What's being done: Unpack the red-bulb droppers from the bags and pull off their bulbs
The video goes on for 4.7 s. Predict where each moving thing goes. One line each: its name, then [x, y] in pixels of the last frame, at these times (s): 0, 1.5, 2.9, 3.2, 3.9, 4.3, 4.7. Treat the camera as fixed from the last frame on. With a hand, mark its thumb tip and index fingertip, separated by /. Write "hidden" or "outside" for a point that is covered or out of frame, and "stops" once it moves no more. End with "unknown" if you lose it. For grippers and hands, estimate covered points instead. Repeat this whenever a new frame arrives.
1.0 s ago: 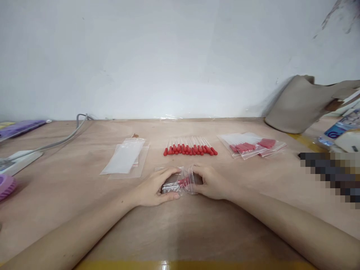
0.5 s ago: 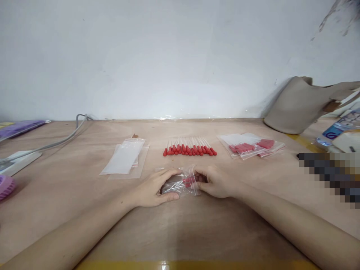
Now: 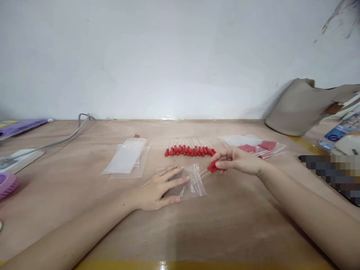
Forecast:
clear zip bag: [186, 182] [186, 186] [166, 171] [127, 145] [127, 154] stops
clear zip bag: [242, 143] [242, 143] [242, 142] [239, 121] [192, 191] [190, 181] [191, 182]
bunch of red-bulb droppers: [208, 170] [209, 148] [211, 148] [211, 148] [211, 148] hidden hidden
bunch of red-bulb droppers: hidden hidden hidden [239, 126] [186, 195] [189, 183] [188, 185]
pair of red-bulb droppers: hidden hidden hidden hidden [183, 190] [187, 172] hidden
left hand: [178, 201]/[189, 178] [179, 204]/[194, 187] [161, 157]/[156, 155] [124, 139]/[116, 135] [180, 209]/[190, 189] [172, 169]/[174, 162] [180, 178]/[174, 163]
right hand: [217, 166]/[213, 164] [208, 162]/[204, 154] [236, 147]/[239, 147] [248, 127]/[248, 127] [196, 210]/[207, 222] [194, 176]/[189, 178] [186, 200]/[180, 170]

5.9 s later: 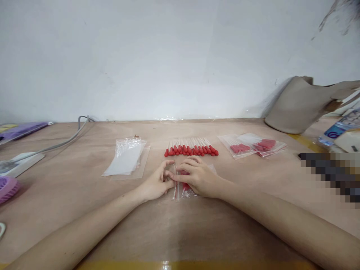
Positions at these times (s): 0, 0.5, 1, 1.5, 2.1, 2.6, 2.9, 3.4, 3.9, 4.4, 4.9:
clear zip bag: [188, 186] [188, 184] [188, 179] [189, 177] [191, 178] [191, 178] [191, 178] [189, 176] [187, 176] stops
bunch of red-bulb droppers: [187, 187] [187, 188] [186, 181] [188, 180] [186, 180] [186, 181] [185, 181] [180, 176] [176, 175] [141, 142] [156, 144]
left hand: [180, 181]/[176, 164] [178, 180]/[178, 163] [169, 176]/[173, 173] [177, 176]/[182, 177] [179, 185]/[182, 182] [181, 186]/[184, 182] [181, 186]/[185, 182] [175, 176]/[181, 174] [176, 176]/[179, 174] [138, 143]/[137, 140] [157, 145]/[154, 145]
right hand: [181, 179]/[170, 178] [180, 179]/[178, 185] [191, 171]/[184, 172] [198, 181]/[200, 176] [197, 180]/[198, 175] [197, 179]/[199, 175] [197, 179]/[199, 175] [197, 179]/[197, 173] [197, 179]/[196, 173] [197, 180]/[198, 176] [198, 179]/[198, 176]

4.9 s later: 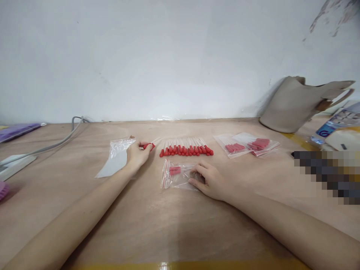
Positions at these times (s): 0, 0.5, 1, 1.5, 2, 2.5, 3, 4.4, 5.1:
bunch of red-bulb droppers: [152, 145] [159, 149] [160, 149] [159, 150] [160, 149] [160, 149] [160, 149] hidden hidden
pair of red-bulb droppers: [180, 170] [180, 170] [180, 170] [180, 170] [180, 171] [180, 173] [167, 167] [158, 149] [159, 149]
left hand: [153, 145]/[150, 145] [160, 154]/[156, 150] [163, 152]/[157, 154] [163, 152]/[158, 153] [167, 175]/[171, 172] [175, 177]/[176, 173] [163, 171]/[167, 166] [157, 155]/[161, 147] [162, 157]/[166, 148]
right hand: [193, 180]/[194, 177] [192, 180]/[193, 176] [192, 180]/[193, 176] [192, 180]/[192, 175] [193, 181]/[192, 172] [194, 183]/[188, 168] stops

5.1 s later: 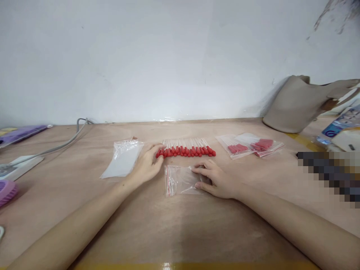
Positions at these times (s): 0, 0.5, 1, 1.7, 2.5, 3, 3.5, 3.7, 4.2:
clear zip bag: [184, 181] [184, 180] [185, 181] [132, 156] [133, 154] [130, 157] stops
clear zip bag: [234, 147] [234, 147] [234, 147] [229, 143] [180, 190] [182, 185] [174, 191] stops
bunch of red-bulb droppers: hidden hidden hidden hidden [190, 183] [186, 180] [180, 185] stops
pair of red-bulb droppers: hidden hidden hidden hidden [188, 193] [184, 188] [178, 193] stops
left hand: [164, 158]/[168, 149] [170, 190]/[173, 164] [172, 180]/[174, 167] [129, 167]/[120, 153] [138, 155]/[138, 146] [191, 196]/[192, 167] [182, 178]/[192, 176] [184, 177]/[189, 180] [185, 176]/[191, 178]
right hand: [197, 186]/[191, 171] [199, 195]/[191, 169] [210, 161]/[208, 156] [235, 152]/[232, 153] [195, 176]/[195, 177] [192, 178]/[191, 169] [185, 186]/[190, 170] [186, 184]/[190, 169] [190, 182]/[192, 169]

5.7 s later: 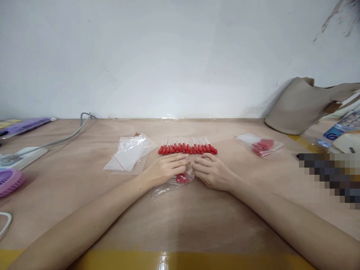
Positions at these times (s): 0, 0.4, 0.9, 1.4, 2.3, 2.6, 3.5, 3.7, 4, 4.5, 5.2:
clear zip bag: [176, 179] [181, 173] [182, 171] stops
bunch of red-bulb droppers: hidden hidden [181, 168] [182, 168] [194, 164] [220, 138] [203, 139] [205, 140] [201, 144] [207, 143] [209, 145]
left hand: [184, 171]/[185, 171] [179, 170]/[185, 166] [180, 179]/[185, 162] [181, 179]/[184, 163] [180, 179]/[182, 164] stops
right hand: [196, 173]/[192, 177] [195, 169]/[190, 169] [189, 173]/[188, 165] [187, 177]/[186, 167] [200, 161]/[200, 160] [227, 134]/[227, 131] [201, 134]/[201, 132] [201, 137]/[200, 135] [191, 149]/[191, 141] [204, 143]/[200, 141] [192, 173]/[190, 170]

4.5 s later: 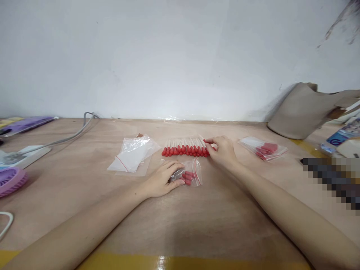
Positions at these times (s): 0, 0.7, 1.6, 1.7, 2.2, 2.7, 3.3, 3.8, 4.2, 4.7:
pair of red-bulb droppers: [185, 176] [185, 176] [185, 171] [186, 172] [197, 169] [203, 161] [184, 139] [175, 147] stops
single red-bulb dropper: [186, 181] [186, 181] [186, 181] [186, 181] [186, 181] [186, 181] [186, 181] [186, 181] [192, 172] [214, 150]
right hand: [208, 145]/[204, 143] [196, 175]/[194, 172] [192, 175]/[187, 170] [192, 173]/[187, 170] [199, 172]/[194, 167] [206, 161]/[203, 158] [184, 138]/[179, 136] [169, 150]/[173, 142] [199, 172]/[198, 169] [219, 147]/[218, 145]

